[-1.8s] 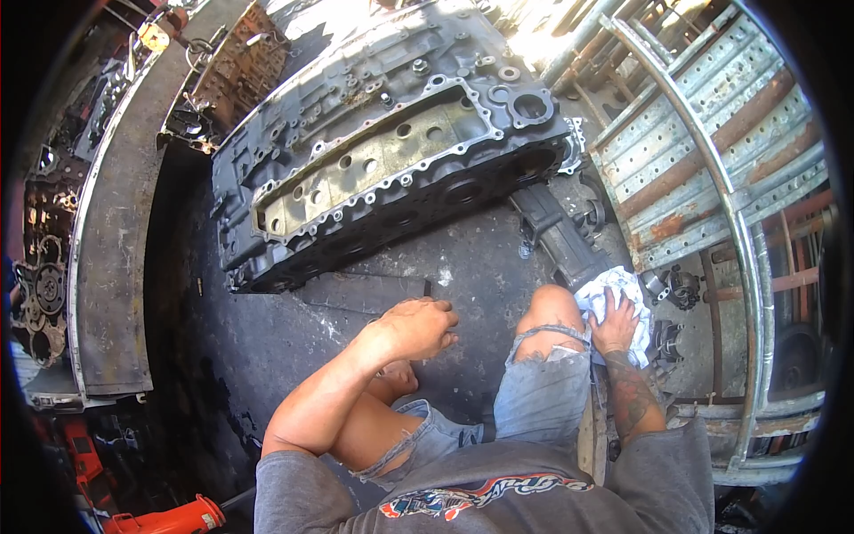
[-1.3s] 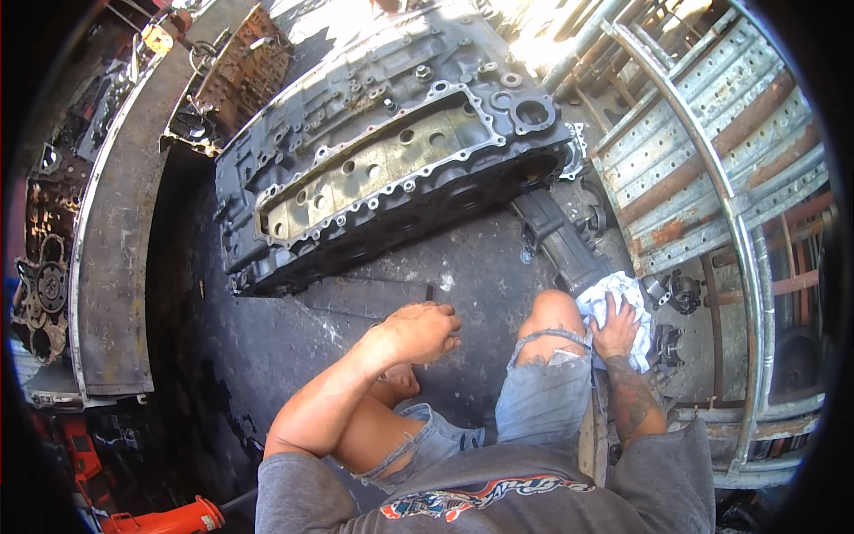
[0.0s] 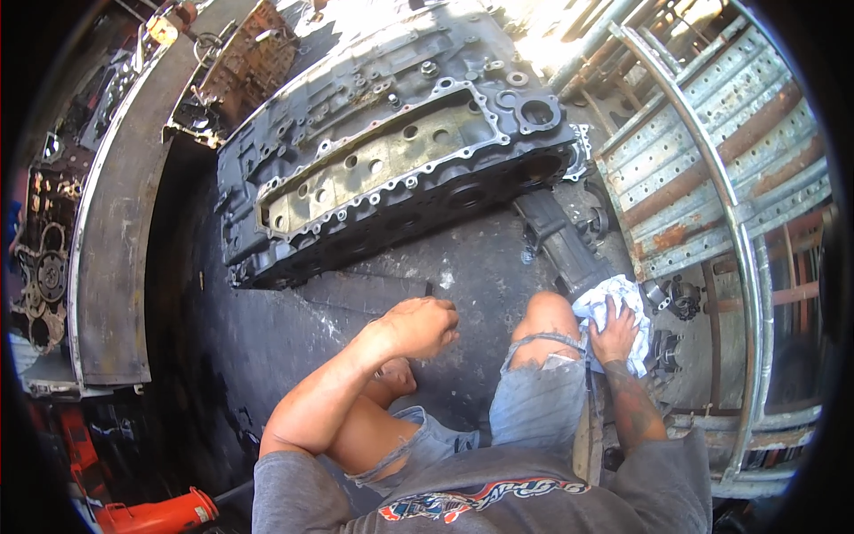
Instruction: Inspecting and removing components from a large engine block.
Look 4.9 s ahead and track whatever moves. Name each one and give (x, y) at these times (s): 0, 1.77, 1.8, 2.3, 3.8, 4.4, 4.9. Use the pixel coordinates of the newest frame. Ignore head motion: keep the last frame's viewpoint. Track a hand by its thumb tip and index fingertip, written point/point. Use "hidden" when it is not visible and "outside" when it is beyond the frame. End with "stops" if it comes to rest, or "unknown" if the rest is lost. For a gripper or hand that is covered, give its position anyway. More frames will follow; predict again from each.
left hand: (452, 338)/(446, 329) (399, 159)/(379, 145) (399, 158)/(379, 144) (394, 157)/(377, 147) (392, 158)/(381, 158) stops
right hand: (592, 326)/(610, 297) (455, 205)/(485, 202) (457, 204)/(487, 203) (462, 196)/(486, 207) (458, 201)/(464, 188) (453, 212)/(463, 190) (451, 209)/(462, 189)

